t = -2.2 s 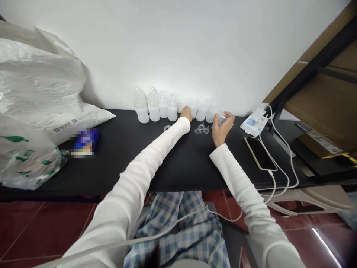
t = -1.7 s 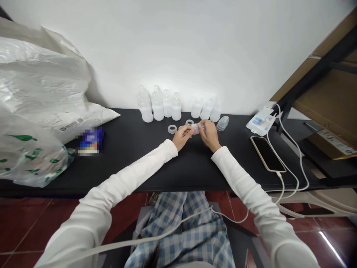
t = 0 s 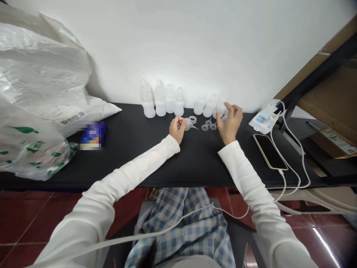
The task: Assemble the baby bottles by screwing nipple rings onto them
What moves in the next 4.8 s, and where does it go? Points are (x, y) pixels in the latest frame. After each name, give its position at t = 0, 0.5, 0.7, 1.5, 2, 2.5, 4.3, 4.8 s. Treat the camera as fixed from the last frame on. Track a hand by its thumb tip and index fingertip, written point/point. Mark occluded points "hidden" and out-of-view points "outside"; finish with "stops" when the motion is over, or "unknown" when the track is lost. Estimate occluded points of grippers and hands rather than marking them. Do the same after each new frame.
clear dome bottle cap: (224, 109) (230, 111) (238, 107) (232, 112) (229, 114) stops
clear silicone nipple: (193, 127) (192, 129) (193, 129) (192, 129) (193, 123) (198, 124) (214, 121) (202, 126)
left hand: (186, 117)/(183, 124) (187, 119)/(184, 125) (187, 119)/(184, 125) (187, 119)/(183, 125) (188, 117)/(185, 122) (194, 124)/(192, 119) (179, 113)/(177, 120) (178, 113)/(176, 118)
right hand: (217, 113)/(224, 104) (228, 113)/(233, 106) (235, 111)/(239, 106) (229, 112)/(233, 110) (210, 119)/(208, 113) (197, 127)/(198, 125) (210, 120)/(212, 119) (205, 127)/(202, 124)

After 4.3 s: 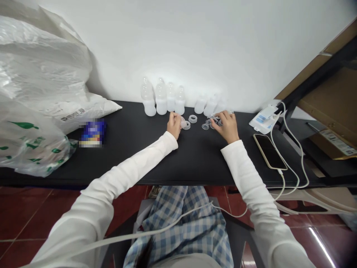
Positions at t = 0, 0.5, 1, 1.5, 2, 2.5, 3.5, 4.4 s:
tall frosted baby bottle: (148, 100) (148, 100) (148, 100) (148, 100) (148, 100) (148, 100) (148, 100) (189, 121)
translucent screw ring: (182, 121) (182, 121) (182, 121) (182, 120) (187, 121) (194, 122) (195, 126) (195, 126)
clear dome bottle cap: (146, 84) (146, 84) (146, 84) (146, 84) (146, 84) (146, 84) (145, 84) (211, 123)
clear silicone nipple: (215, 120) (203, 125) (201, 127) (208, 126) (210, 124) hidden hidden hidden
left hand: (180, 112)/(178, 118) (179, 111)/(177, 117) (180, 111)/(177, 117) (179, 110)/(177, 117) (186, 116)/(183, 116) (194, 126)/(191, 119) (157, 113)/(142, 100) (186, 130)/(187, 123)
right hand: (211, 119)/(212, 118) (206, 126)/(203, 123) (199, 128)/(202, 123) (206, 129)/(208, 125) (203, 125)/(206, 116) (196, 128)/(194, 120) (203, 123)/(199, 124) unknown

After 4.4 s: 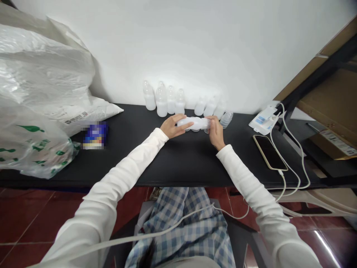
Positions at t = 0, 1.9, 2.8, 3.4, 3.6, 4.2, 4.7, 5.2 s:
tall frosted baby bottle: (190, 123) (173, 110) (184, 105) (189, 103) stops
translucent screw ring: (195, 127) (195, 127) (195, 127) (195, 127) (190, 127) (171, 127) (165, 126) (165, 126)
translucent screw ring: (175, 125) (175, 125) (175, 125) (175, 125) (175, 125) (150, 128) (145, 128) (145, 128)
translucent screw ring: (193, 120) (193, 120) hidden hidden hidden (168, 121) (160, 120) (160, 120)
translucent screw ring: (204, 124) (210, 119) (217, 115) (214, 117) (214, 117) (212, 118) (196, 121) (197, 124)
clear dome bottle cap: (210, 124) (215, 123) (222, 120) (219, 121) (218, 121) (216, 122) (201, 123) (202, 124)
left hand: (186, 131)/(188, 125) (165, 106)/(168, 111) unknown

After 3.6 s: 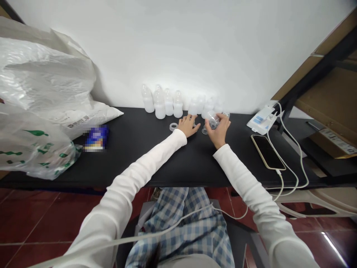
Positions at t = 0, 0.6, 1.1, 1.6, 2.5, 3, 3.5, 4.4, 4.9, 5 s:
translucent screw ring: (188, 128) (169, 128) (163, 127) stops
translucent screw ring: (173, 127) (148, 130) (143, 130) stops
translucent screw ring: hidden (166, 122) (158, 122) stops
translucent screw ring: (211, 118) (209, 118) (193, 122) (194, 125) (184, 127) (190, 126) (188, 127) (190, 125) (181, 124) (182, 126)
clear dome bottle cap: (215, 121) (213, 122) (198, 124) (199, 125) (190, 128) (195, 125) (192, 127) (195, 126) (198, 121) (207, 117)
left hand: (198, 124)/(195, 116) (172, 129)/(170, 124) (187, 124)/(188, 120) (194, 125)/(192, 128) (184, 126)/(179, 126) (192, 121)/(187, 127) (191, 119)/(182, 128) (190, 122)/(185, 126) (179, 119)/(176, 123) (180, 119)/(177, 123)
right hand: (206, 120)/(214, 114) (204, 121)/(212, 115) (191, 126)/(198, 120) (200, 120)/(199, 127) (188, 132)/(185, 126) (191, 125)/(192, 122) (188, 127)/(189, 126) (189, 127)/(192, 124) (198, 123)/(193, 121) (202, 120)/(201, 114)

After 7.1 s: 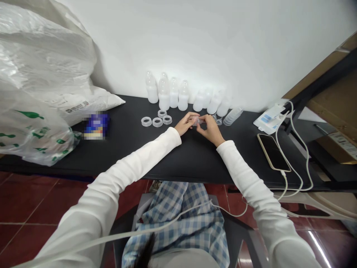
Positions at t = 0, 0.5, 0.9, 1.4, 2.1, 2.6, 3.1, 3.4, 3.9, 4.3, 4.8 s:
capped frosted baby bottle: (164, 92) (164, 92) (164, 92) (164, 92) (164, 92) (164, 92) (164, 92) (164, 92) (201, 116) (201, 123) (199, 128)
translucent screw ring: (162, 113) (162, 113) (162, 113) (162, 113) (162, 113) (158, 111) (152, 111) stops
translucent screw ring: (195, 121) (191, 120) (188, 120) (184, 117) hidden hidden hidden hidden (160, 115) stops
clear silicone nipple: (199, 121) (194, 123) (210, 117) (220, 123) (218, 128) hidden hidden hidden hidden hidden hidden
right hand: (197, 124)/(197, 121) (196, 125)/(192, 126) (210, 119)/(208, 116) (216, 126)/(223, 125) (217, 115)/(220, 124) (203, 120)/(211, 130) (202, 121)/(210, 131) (203, 121)/(210, 130) (223, 116)/(211, 111) (212, 116)/(207, 124) (211, 121)/(204, 122)

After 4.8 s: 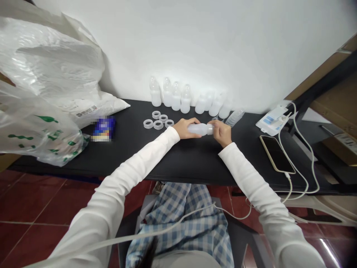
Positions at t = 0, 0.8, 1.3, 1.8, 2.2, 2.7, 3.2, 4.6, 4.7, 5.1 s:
capped frosted baby bottle: (201, 130) (192, 124) (199, 122) (198, 121) (194, 121) (194, 123) (198, 120) (199, 127) (198, 125) (200, 123)
left hand: (200, 137)/(199, 125) (191, 129)/(191, 121) (192, 122)/(197, 115) (193, 126)/(195, 113) (192, 127)/(191, 113) (193, 128)/(193, 118) (192, 122)/(199, 115) (199, 121)/(201, 129) (199, 124)/(199, 122) (197, 129)/(198, 116)
right hand: (213, 123)/(206, 124) (200, 128)/(197, 125) (214, 118)/(209, 124) (208, 122)/(207, 119) (204, 125)/(202, 119) (207, 125)/(203, 125) (201, 128)/(202, 114) (211, 123)/(207, 117) (208, 124)/(205, 114) (210, 123)/(207, 116)

